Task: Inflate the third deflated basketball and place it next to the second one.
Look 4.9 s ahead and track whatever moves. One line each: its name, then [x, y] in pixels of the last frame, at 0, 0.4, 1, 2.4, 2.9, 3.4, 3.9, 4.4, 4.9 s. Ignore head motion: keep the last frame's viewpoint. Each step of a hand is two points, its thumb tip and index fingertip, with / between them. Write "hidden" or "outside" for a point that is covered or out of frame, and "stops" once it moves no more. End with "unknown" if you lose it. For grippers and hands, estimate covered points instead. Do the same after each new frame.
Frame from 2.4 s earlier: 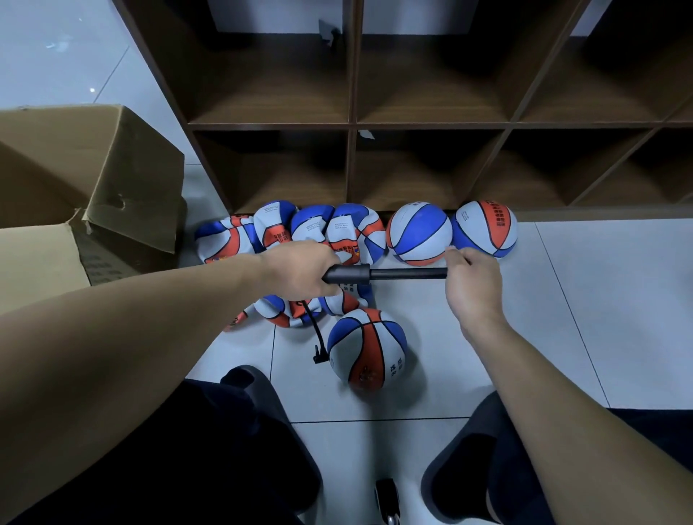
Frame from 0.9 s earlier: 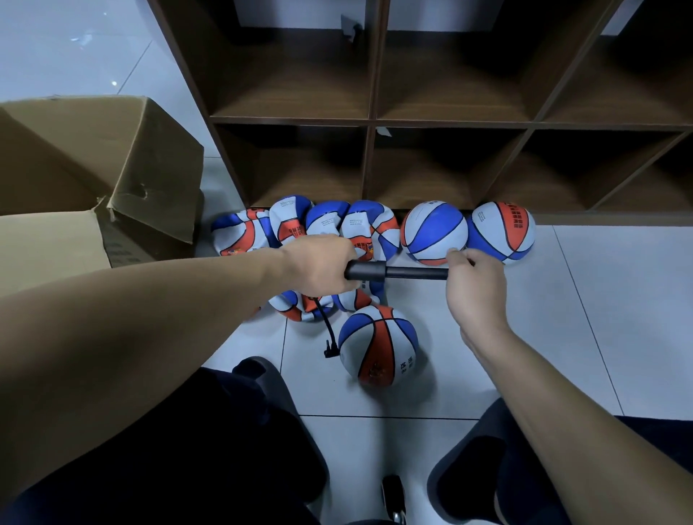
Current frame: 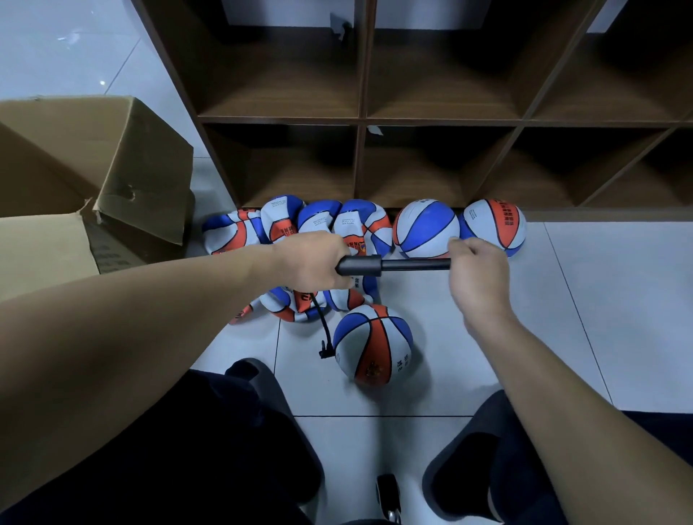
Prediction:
black hand air pump: [365, 265] [370, 270] [379, 272] [374, 274] [353, 273] [380, 275] [378, 270] [362, 270] [383, 273]
left hand: [350, 280]/[335, 280] [360, 278]/[343, 282] [376, 280]/[361, 281] [378, 285]/[353, 285] [347, 286]/[324, 287] [382, 284]/[361, 285] [382, 283]/[359, 284] [355, 283]/[337, 285] [377, 281]/[361, 285]
right hand: [454, 247]/[466, 266] [446, 251]/[453, 271] [419, 248]/[418, 274] [414, 250]/[414, 276] [451, 251]/[459, 272] [425, 251]/[422, 277] [419, 245]/[418, 269] [455, 249]/[461, 267] [424, 245]/[419, 273]

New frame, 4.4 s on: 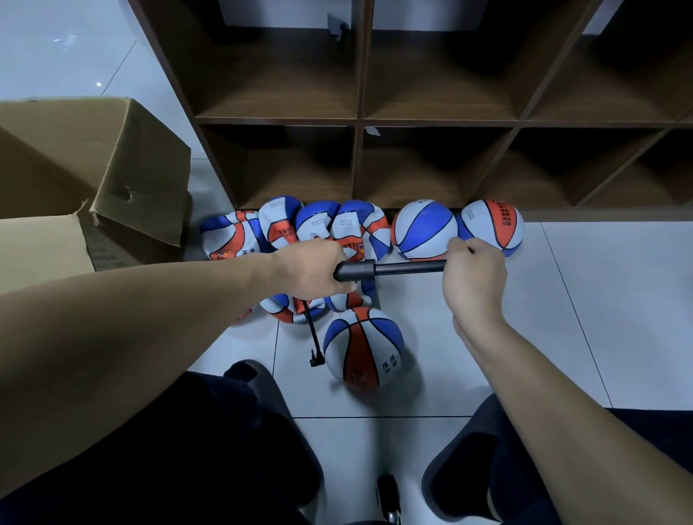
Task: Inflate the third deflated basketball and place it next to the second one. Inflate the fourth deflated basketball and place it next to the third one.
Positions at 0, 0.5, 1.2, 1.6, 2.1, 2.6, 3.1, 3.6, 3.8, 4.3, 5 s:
black hand air pump: [361, 271] [381, 274] [358, 266] [372, 273] [371, 268] [349, 263] [352, 303] [381, 295] [384, 291] [398, 253] [469, 194]
red, white and blue basketball: [364, 347] [364, 347] [364, 347] [364, 347] [364, 347] [370, 341] [403, 335] [408, 329] [408, 328] [415, 332] [582, 247]
left hand: [354, 284]/[336, 286] [376, 281]/[360, 286] [347, 283]/[328, 285] [366, 280]/[351, 284] [363, 272]/[349, 278] [339, 270]/[328, 272] [347, 319]/[335, 316] [404, 317]/[377, 319] [396, 320]/[381, 315] [396, 274]/[390, 269] [479, 218]/[455, 215]
right hand: [453, 249]/[460, 267] [422, 246]/[418, 273] [458, 250]/[474, 265] [429, 246]/[426, 275] [436, 248]/[410, 267] [356, 361]/[359, 310] [379, 366]/[407, 299] [379, 361]/[414, 295] [378, 361]/[413, 296] [391, 357]/[423, 293] [560, 272]/[585, 213]

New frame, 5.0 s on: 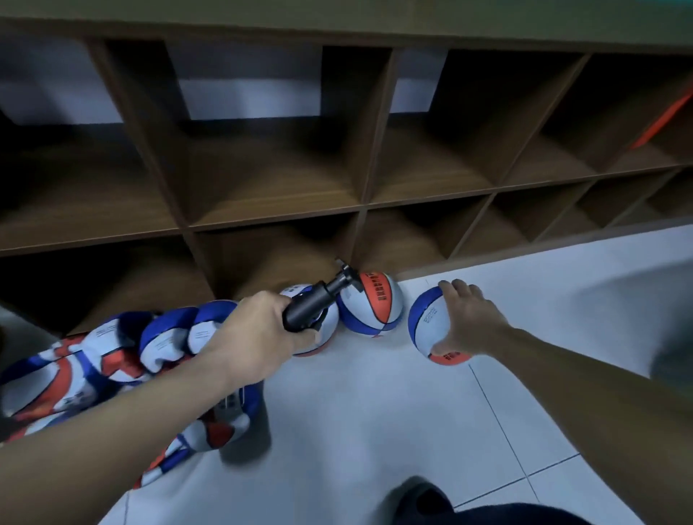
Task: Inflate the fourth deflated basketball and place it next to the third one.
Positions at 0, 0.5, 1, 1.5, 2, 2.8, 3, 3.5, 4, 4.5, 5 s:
black hand air pump: [303, 310] [339, 306] [212, 312] [62, 370] [61, 366] [129, 396] [137, 406] [134, 394] stops
red, white and blue basketball: [445, 325] [428, 288] stops
red, white and blue basketball: [225, 409] [225, 409] [225, 409] [225, 409] [222, 420] [202, 487] [196, 489] [195, 464] [191, 469] [188, 470] [184, 463]
left hand: [319, 335]/[291, 339] [353, 322]/[331, 327] [224, 336]/[196, 343] [73, 397]/[21, 406] [67, 399]/[22, 401] [135, 430]/[99, 431] [142, 438]/[110, 439] [142, 428]/[121, 432] [141, 425]/[120, 425] [137, 426]/[121, 422] [136, 437]/[113, 433]
right hand: [430, 357]/[442, 285] [420, 318]/[425, 260] [381, 321]/[382, 304] [218, 409]/[200, 370] [223, 409]/[174, 384] [169, 510]/[184, 464] [143, 518]/[186, 459] [140, 493]/[181, 435] [145, 475]/[183, 441] [149, 471]/[186, 440] [144, 475]/[183, 439]

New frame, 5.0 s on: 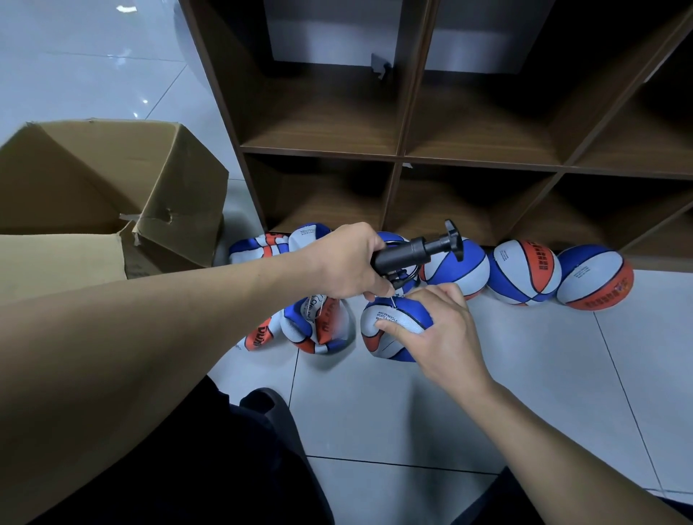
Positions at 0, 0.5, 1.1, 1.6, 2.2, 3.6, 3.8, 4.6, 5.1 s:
black hand air pump: [393, 258] [396, 261] [385, 253] [389, 314] [382, 308] [402, 310] [402, 315] [398, 310] [402, 316]
red, white and blue basketball: [400, 328] [405, 325] [414, 345] [418, 395] [421, 387] stops
left hand: [388, 292]/[380, 282] [398, 295]/[386, 285] [385, 283]/[371, 280] [381, 329]/[370, 324] [375, 317]/[365, 315] [393, 312]/[375, 315] [396, 317]/[377, 318] [381, 311]/[369, 315] [391, 319]/[374, 320]
right hand: [380, 323]/[403, 311] [381, 307]/[415, 310] [388, 329]/[422, 315] [405, 383]/[409, 358] [449, 314]/[443, 328] [457, 300]/[459, 322] [445, 302]/[444, 324] [472, 307]/[472, 326] [445, 299]/[437, 325]

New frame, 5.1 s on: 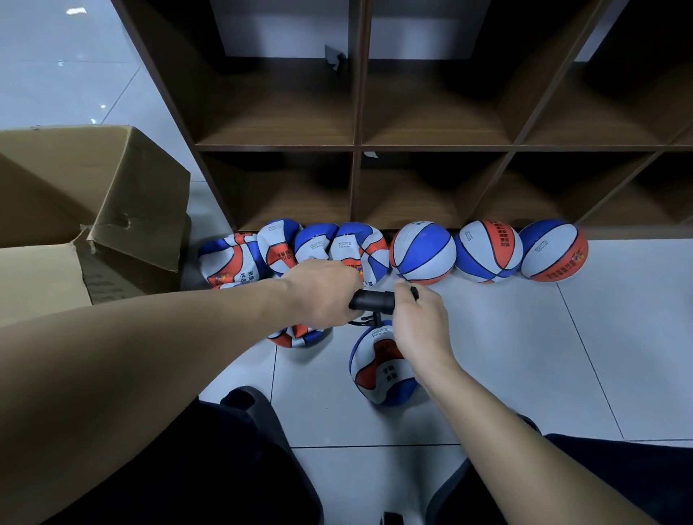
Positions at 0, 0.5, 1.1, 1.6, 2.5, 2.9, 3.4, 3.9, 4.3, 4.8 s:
black hand air pump: [366, 300] [360, 289] [367, 298] [359, 287] [368, 299] [359, 285] [360, 292] [369, 297] [354, 287] [364, 297]
left hand: [356, 304]/[340, 307] [338, 296]/[328, 300] [355, 300]/[343, 305] [343, 298]/[330, 297] [363, 304]/[349, 306] [343, 298]/[330, 295] [350, 299]/[335, 299] [367, 306]/[350, 306] [340, 303]/[324, 300] [359, 302]/[343, 303]
right hand: [405, 279]/[399, 305] [454, 287]/[463, 300] [407, 274]/[397, 296] [457, 275]/[462, 289] [406, 279]/[399, 298] [461, 279]/[465, 295] [438, 281]/[438, 298] [408, 276]/[403, 298] [456, 278]/[460, 288] [434, 286]/[430, 300]

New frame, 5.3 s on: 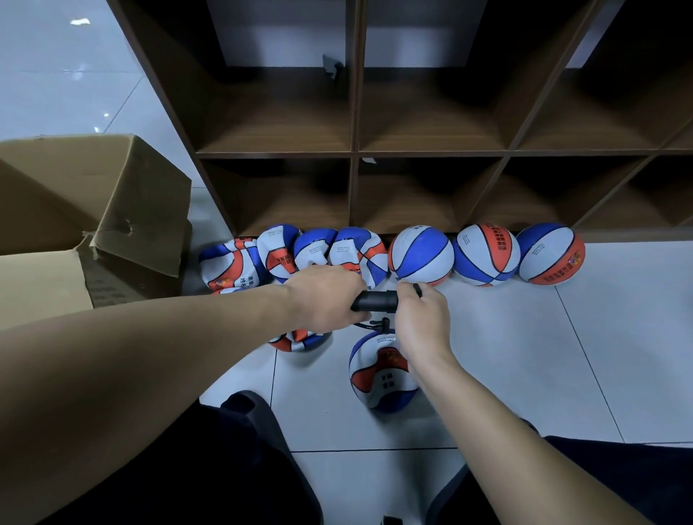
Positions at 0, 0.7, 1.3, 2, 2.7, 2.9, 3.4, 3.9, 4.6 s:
left hand: [368, 311]/[349, 309] [355, 306]/[335, 306] [366, 315]/[346, 313] [351, 308]/[333, 307] [367, 313]/[348, 311] [367, 304]/[349, 302] [353, 306]/[334, 305] [366, 307]/[348, 309] [351, 311]/[336, 305]
right hand: [407, 284]/[403, 299] [440, 283]/[442, 295] [404, 287]/[396, 301] [448, 285]/[446, 295] [406, 282]/[402, 300] [431, 273]/[437, 289] [448, 284]/[456, 288] [415, 281]/[414, 295] [458, 283]/[468, 291]

